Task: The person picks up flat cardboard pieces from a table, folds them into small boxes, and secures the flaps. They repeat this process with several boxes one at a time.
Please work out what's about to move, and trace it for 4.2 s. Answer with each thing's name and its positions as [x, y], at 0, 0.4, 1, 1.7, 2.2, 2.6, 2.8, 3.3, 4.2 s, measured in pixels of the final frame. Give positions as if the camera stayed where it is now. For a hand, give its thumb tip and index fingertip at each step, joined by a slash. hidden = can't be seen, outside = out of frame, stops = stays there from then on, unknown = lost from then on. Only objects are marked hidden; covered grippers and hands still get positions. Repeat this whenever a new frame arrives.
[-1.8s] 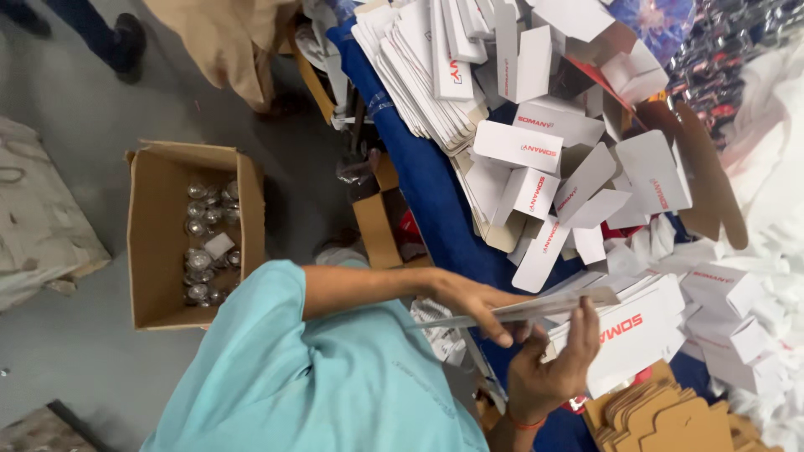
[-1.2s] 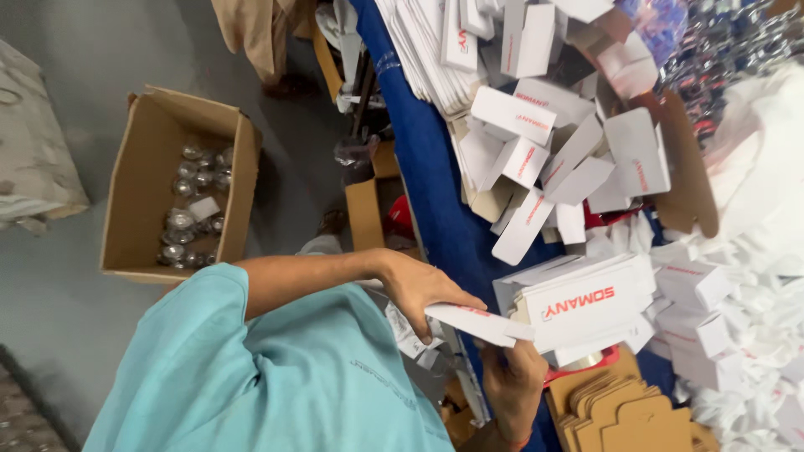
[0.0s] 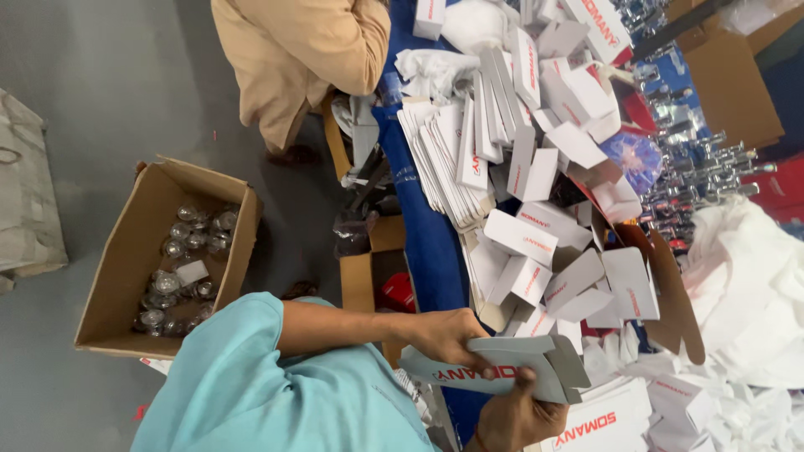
white SOMANY cardboard box: [496, 368] [505, 359] [544, 356] [530, 319] [534, 347] [521, 337] [508, 331] [501, 321] [497, 308]
left hand: [489, 380]/[498, 371] [500, 358]/[510, 349] [495, 343]/[505, 340] [511, 330]/[532, 295] [521, 334]/[534, 319] [516, 319]/[519, 331] [497, 315]/[505, 324] [480, 344]/[537, 303] [491, 343]/[542, 333]
right hand: [528, 365]/[540, 356] [535, 367]/[532, 348] [498, 359]/[501, 350] [475, 346]/[485, 338] [552, 391]/[559, 356] [532, 361]/[531, 331] [513, 353]/[520, 331] [508, 351]/[526, 332] [508, 358]/[527, 345]

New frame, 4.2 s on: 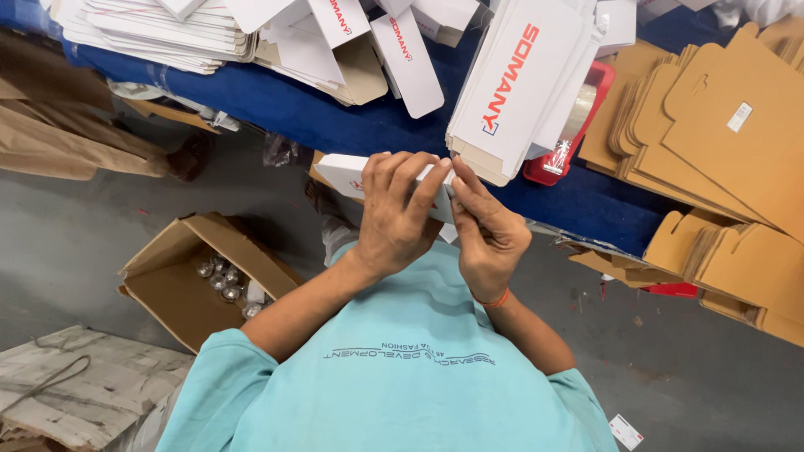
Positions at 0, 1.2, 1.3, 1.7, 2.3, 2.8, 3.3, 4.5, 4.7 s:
white SOMANY cardboard box: [396, 185] [415, 187] [414, 188] [416, 189] [429, 196] [425, 194] [451, 204] [403, 201] [404, 202]
left hand: [440, 205]/[446, 160] [450, 214]/[447, 150] [454, 213]/[451, 152] [442, 206]/[441, 145] [460, 231]/[438, 137] [444, 226]/[434, 139] [432, 202]/[463, 180] [391, 193]/[390, 175] [393, 194]/[389, 176]
right hand: [460, 204]/[456, 179] [479, 215]/[480, 183] [479, 214]/[479, 183] [450, 218]/[466, 183] [443, 226]/[467, 190] [442, 225]/[449, 194] [483, 210]/[475, 204] [539, 168]/[538, 171] [537, 170]/[531, 172]

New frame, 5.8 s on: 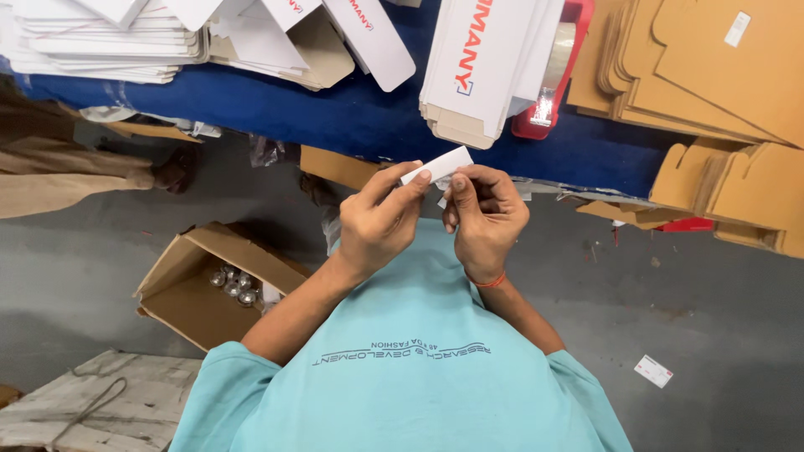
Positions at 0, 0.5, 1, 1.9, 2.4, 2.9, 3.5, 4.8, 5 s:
white SOMANY cardboard box: [435, 169] [434, 176] [431, 176] [96, 186] outside outside outside hidden hidden
white SOMANY cardboard box: [479, 48] [479, 48] [479, 48] [479, 48] [479, 48] [500, 25] [497, 33] [475, 221] [475, 200]
left hand: [418, 187]/[427, 169] [419, 191]/[429, 173] [412, 188]/[430, 155] [252, 164]/[250, 127] unknown
right hand: [457, 179]/[462, 166] [452, 175]/[478, 157] [436, 184]/[463, 161] [398, 160]/[405, 151] [335, 150]/[341, 146] [456, 81]/[530, 53] [483, 82]/[547, 51] [471, 245]/[504, 235] [510, 263]/[607, 189]

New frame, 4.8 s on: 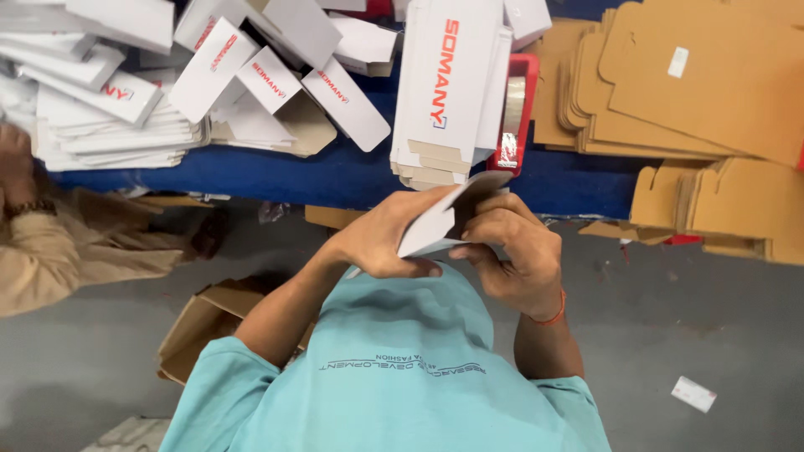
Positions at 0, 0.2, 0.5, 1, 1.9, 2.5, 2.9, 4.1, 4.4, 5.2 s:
white SOMANY cardboard box: [446, 223] [448, 207] [452, 217] [446, 214] [447, 195] [421, 144] [398, 130] [331, 144] [335, 140] [320, 138]
left hand: [430, 277]/[471, 193] [441, 258]/[465, 190] [452, 255]/[459, 227] [427, 203]/[429, 207] [401, 207]/[403, 202] [380, 190]/[384, 183] [369, 193]/[370, 182] [300, 143]/[329, 136] [315, 139]/[330, 133] [344, 164]/[277, 102]
right hand: [446, 245]/[469, 232] [468, 251]/[537, 181] [453, 223]/[474, 189] [468, 201]/[473, 190] [453, 197]/[456, 189] [423, 207]/[420, 198] [410, 204]/[408, 189] [353, 140]/[334, 112] [345, 137]/[334, 109] [342, 144]/[338, 123]

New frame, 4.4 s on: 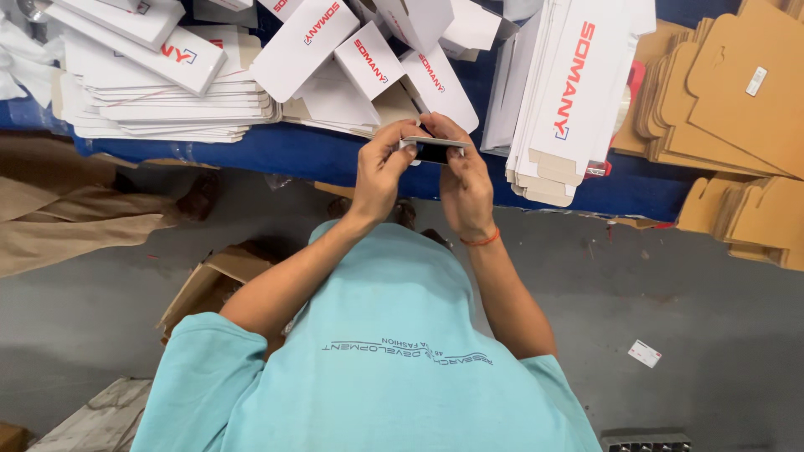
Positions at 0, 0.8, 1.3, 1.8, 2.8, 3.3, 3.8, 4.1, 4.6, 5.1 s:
white SOMANY cardboard box: [432, 151] [417, 148] [405, 180] [406, 178] [427, 183] [447, 181] [457, 199] [459, 209] [461, 214] [491, 209]
left hand: [410, 148]/[424, 141] [434, 175]/[385, 109] [427, 209]/[436, 129] [430, 209]/[448, 144] [454, 215]/[442, 124] [460, 213]/[466, 132] [441, 191]/[457, 170] [441, 203]/[450, 183] [442, 208]/[448, 188] [469, 210]/[480, 194]
right hand: [453, 153]/[433, 117] [441, 156]/[440, 134] [462, 191]/[449, 163] [465, 197]/[468, 164] [460, 207]/[472, 168] [480, 203]/[481, 176] [593, 153]/[604, 142] [563, 132]/[563, 131] [560, 157]/[555, 159] [553, 189]/[554, 176]

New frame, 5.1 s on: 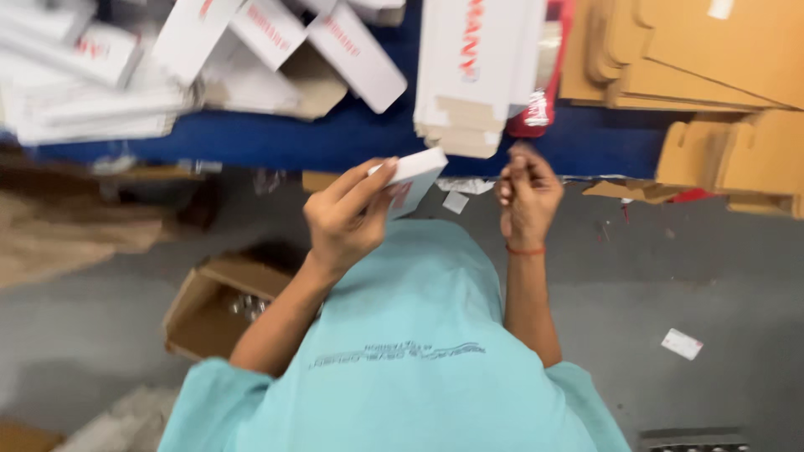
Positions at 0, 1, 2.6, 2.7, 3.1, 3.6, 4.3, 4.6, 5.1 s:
white SOMANY cardboard box: [471, 45] [471, 45] [471, 45] [471, 45] [478, 43] [243, 62] [427, 269] [445, 253] [451, 252]
left hand: [391, 184]/[391, 163] [401, 196]/[416, 160] unknown
right hand: [513, 163]/[515, 150] [423, 195]/[453, 158] [362, 169]/[368, 152] [402, 155]/[418, 139] [452, 110]/[522, 89] [289, 216]/[277, 172] [432, 279]/[442, 264] [455, 302]/[526, 238] [461, 239]/[467, 222]

